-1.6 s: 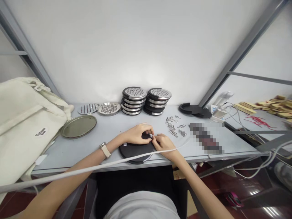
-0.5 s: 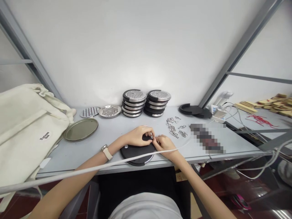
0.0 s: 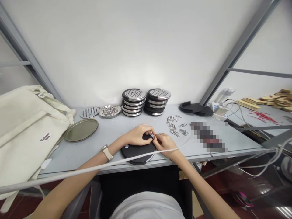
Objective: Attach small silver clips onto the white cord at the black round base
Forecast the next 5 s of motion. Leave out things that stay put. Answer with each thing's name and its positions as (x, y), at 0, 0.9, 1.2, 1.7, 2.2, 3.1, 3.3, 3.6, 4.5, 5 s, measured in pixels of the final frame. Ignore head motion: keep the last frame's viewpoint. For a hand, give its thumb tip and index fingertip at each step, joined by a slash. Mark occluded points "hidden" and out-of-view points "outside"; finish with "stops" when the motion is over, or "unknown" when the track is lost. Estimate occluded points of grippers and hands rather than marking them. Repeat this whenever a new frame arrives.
left hand: (151, 140)/(154, 136) (149, 138)/(154, 135) (149, 138)/(155, 132) (151, 139)/(153, 137) (151, 140)/(152, 137) (151, 139)/(154, 130) stops
right hand: (153, 138)/(156, 144) (156, 136)/(158, 141) (155, 134)/(154, 138) (153, 138)/(155, 145) (154, 138)/(155, 145) (153, 137)/(155, 144) (153, 137)/(154, 144) (153, 136)/(154, 143) stops

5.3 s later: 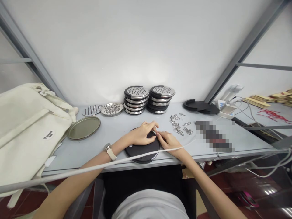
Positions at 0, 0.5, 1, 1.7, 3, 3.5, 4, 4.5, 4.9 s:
right hand: (157, 134)/(156, 141) (158, 133)/(159, 141) (159, 132)/(160, 140) (157, 135)/(159, 142) (159, 133)/(161, 141) (159, 131)/(163, 140) (157, 135)/(159, 142) stops

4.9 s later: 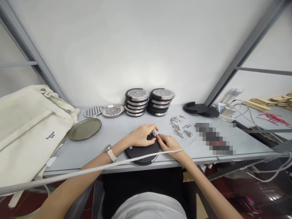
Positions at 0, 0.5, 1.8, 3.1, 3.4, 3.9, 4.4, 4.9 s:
right hand: (157, 137)/(159, 144) (157, 136)/(157, 142) (158, 136)/(155, 139) stops

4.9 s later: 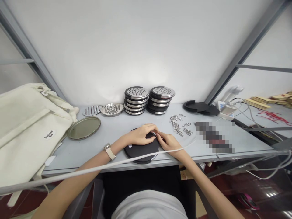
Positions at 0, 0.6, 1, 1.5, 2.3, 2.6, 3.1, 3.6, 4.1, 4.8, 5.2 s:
right hand: (157, 135)/(155, 139) (157, 134)/(156, 139) (158, 134)/(157, 139) (158, 133)/(160, 141) (157, 136)/(160, 144) (157, 136)/(160, 144) (157, 135)/(160, 143) (157, 134)/(159, 142) (158, 133)/(159, 140) (156, 135)/(157, 143) (157, 135)/(156, 142)

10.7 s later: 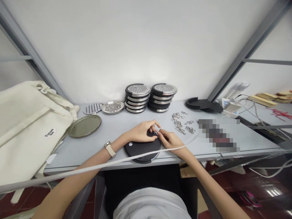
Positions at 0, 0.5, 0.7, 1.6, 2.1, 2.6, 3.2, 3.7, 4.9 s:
left hand: (154, 137)/(161, 129) (154, 137)/(161, 129) (154, 137)/(160, 129) (155, 137)/(160, 129) (155, 137)/(161, 129) (154, 138)/(161, 129) (154, 138)/(161, 129) (155, 137)/(160, 127) (152, 127)/(157, 124)
right hand: (158, 134)/(160, 140) (158, 134)/(157, 139) (158, 134)/(157, 138) (159, 133)/(158, 138) (158, 134)/(159, 140) (158, 134)/(160, 140) (158, 133)/(160, 140) (158, 133)/(160, 140) (156, 128)/(154, 131)

